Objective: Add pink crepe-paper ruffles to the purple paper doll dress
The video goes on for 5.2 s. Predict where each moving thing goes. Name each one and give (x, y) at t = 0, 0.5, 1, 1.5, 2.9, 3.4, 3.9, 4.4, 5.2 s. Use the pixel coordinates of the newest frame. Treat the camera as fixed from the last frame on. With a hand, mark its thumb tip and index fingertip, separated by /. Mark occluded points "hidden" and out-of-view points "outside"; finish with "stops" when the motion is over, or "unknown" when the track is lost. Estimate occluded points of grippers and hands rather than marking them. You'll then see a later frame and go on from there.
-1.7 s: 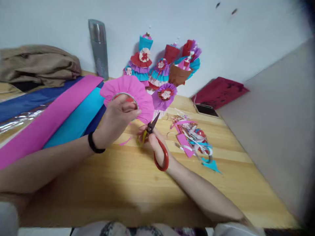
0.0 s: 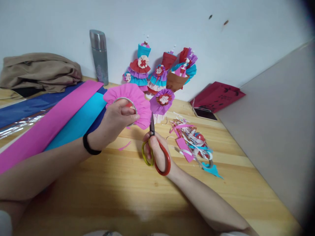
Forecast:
pink crepe-paper ruffle: (136, 96) (141, 100) (142, 101) (143, 102) (146, 107) (146, 107) (131, 87) (117, 69) (131, 83)
scissors with red and yellow handles: (154, 142) (153, 142) (154, 141) (156, 142) (155, 142) (155, 142) (138, 156) (124, 174) (124, 174)
thin white tape roll: (125, 108) (129, 109) (130, 110) (129, 110) (131, 113) (130, 114) (119, 98) (108, 87) (118, 98)
left hand: (144, 119)/(131, 113) (146, 122)/(133, 116) (144, 122)/(133, 117) (145, 124)/(131, 117) (139, 129)/(130, 120) (138, 129)/(132, 122) (135, 108)/(121, 100) (127, 92)/(116, 84) (142, 102)/(121, 99)
right hand: (150, 135)/(145, 142) (154, 137)/(143, 142) (154, 135)/(147, 143) (152, 134)/(148, 144) (154, 136)/(148, 144) (153, 134)/(148, 145) (131, 158)/(134, 147) (131, 165)/(121, 158) (134, 142)/(128, 133)

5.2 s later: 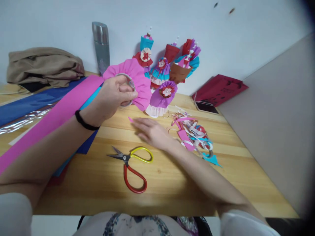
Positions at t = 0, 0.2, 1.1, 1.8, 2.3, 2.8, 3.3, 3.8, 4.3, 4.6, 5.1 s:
pink crepe-paper ruffle: (136, 73) (144, 81) (161, 127) (157, 145) (157, 143) (161, 135) (158, 136) (159, 136) (167, 125) (168, 127) (145, 137)
thin white tape roll: (124, 88) (129, 95) (145, 120) (159, 128) (160, 123) (164, 115) (162, 116) (160, 121) (170, 115) (170, 116) (154, 126)
left hand: (147, 92)/(127, 89) (148, 103)/(131, 96) (137, 129)/(145, 134) (148, 116)/(159, 110) (152, 124)/(152, 122) (148, 117)/(148, 119) (155, 120)/(151, 111) (145, 122)/(142, 121) (151, 115)/(149, 115) (153, 115)/(150, 114) (137, 115)/(139, 111)
right hand: (138, 133)/(131, 125) (129, 136)/(125, 127) (163, 110)/(155, 106) (163, 123)/(161, 119) (162, 115)/(161, 112) (170, 109)/(169, 105) (168, 110)/(169, 107) (169, 120)/(166, 111) (182, 117)/(176, 119) (182, 120)/(176, 122) (165, 131)/(164, 136)

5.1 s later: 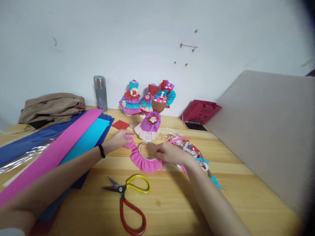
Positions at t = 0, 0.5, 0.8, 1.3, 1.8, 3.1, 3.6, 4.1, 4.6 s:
pink crepe-paper ruffle: (142, 163) (138, 167) (135, 165) (137, 158) stops
purple paper doll dress with brown bodice on a stand: (153, 119) (153, 119) (153, 119) (153, 119) (153, 119) (154, 119) (149, 119) (143, 119) (143, 120)
left hand: (132, 142)/(134, 137) (133, 145)/(133, 144) (134, 145)/(132, 145) (133, 142)/(130, 143) stops
right hand: (159, 155)/(159, 160) (151, 166)/(146, 164) (153, 165)/(150, 166) (157, 163)/(154, 164) (158, 154)/(152, 156) (164, 92)/(160, 95) (156, 90)/(154, 94) (147, 92)/(146, 96) (143, 90)/(149, 99)

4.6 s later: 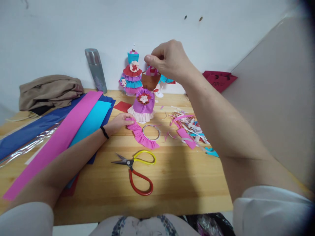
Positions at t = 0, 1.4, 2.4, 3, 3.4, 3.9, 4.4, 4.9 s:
pink crepe-paper ruffle: (140, 138) (147, 125) (149, 132) (146, 131) (147, 133) (146, 125) (144, 120) (142, 118)
thin white tape roll: (151, 132) (162, 118) hidden hidden hidden hidden hidden hidden
left hand: (136, 124)/(134, 123) (136, 121)/(136, 121) (138, 124)/(137, 126) (138, 124)/(137, 125) (137, 123)/(137, 125) (135, 119)/(135, 121) (133, 114)/(133, 116) (132, 112)/(134, 112)
right hand: (143, 58)/(151, 70) (161, 125)/(162, 127) (151, 128)/(145, 117) (146, 125)/(140, 106) (147, 125)/(138, 107) (156, 125)/(154, 123) (156, 118)/(156, 119) (154, 115)/(157, 116)

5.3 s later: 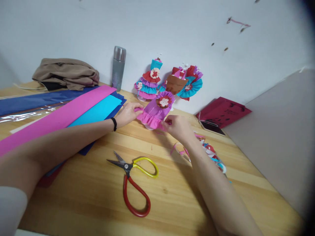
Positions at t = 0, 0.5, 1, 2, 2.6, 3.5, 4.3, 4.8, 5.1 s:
left hand: (143, 111)/(144, 111) (142, 112)/(144, 108) (142, 111)/(142, 111) (142, 110)/(145, 110) (144, 108)/(143, 108) (144, 108)/(145, 108) (145, 106)/(147, 106) (146, 104)/(148, 102) (144, 105)/(147, 100)
right hand: (163, 122)/(164, 125) (164, 123)/(164, 126) (164, 125)/(164, 130) (166, 124)/(163, 126) (165, 124)/(162, 126) (167, 120)/(167, 121) (166, 120)/(166, 115) stops

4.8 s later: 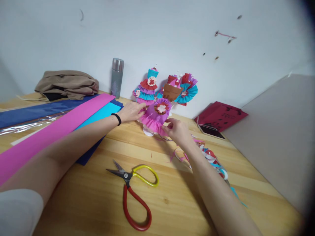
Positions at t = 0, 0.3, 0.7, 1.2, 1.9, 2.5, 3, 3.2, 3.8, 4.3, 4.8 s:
left hand: (144, 111)/(147, 109) (143, 112)/(146, 107) (149, 113)/(146, 108) (149, 114)/(142, 119) (145, 112)/(146, 114) (145, 114)/(149, 112) unknown

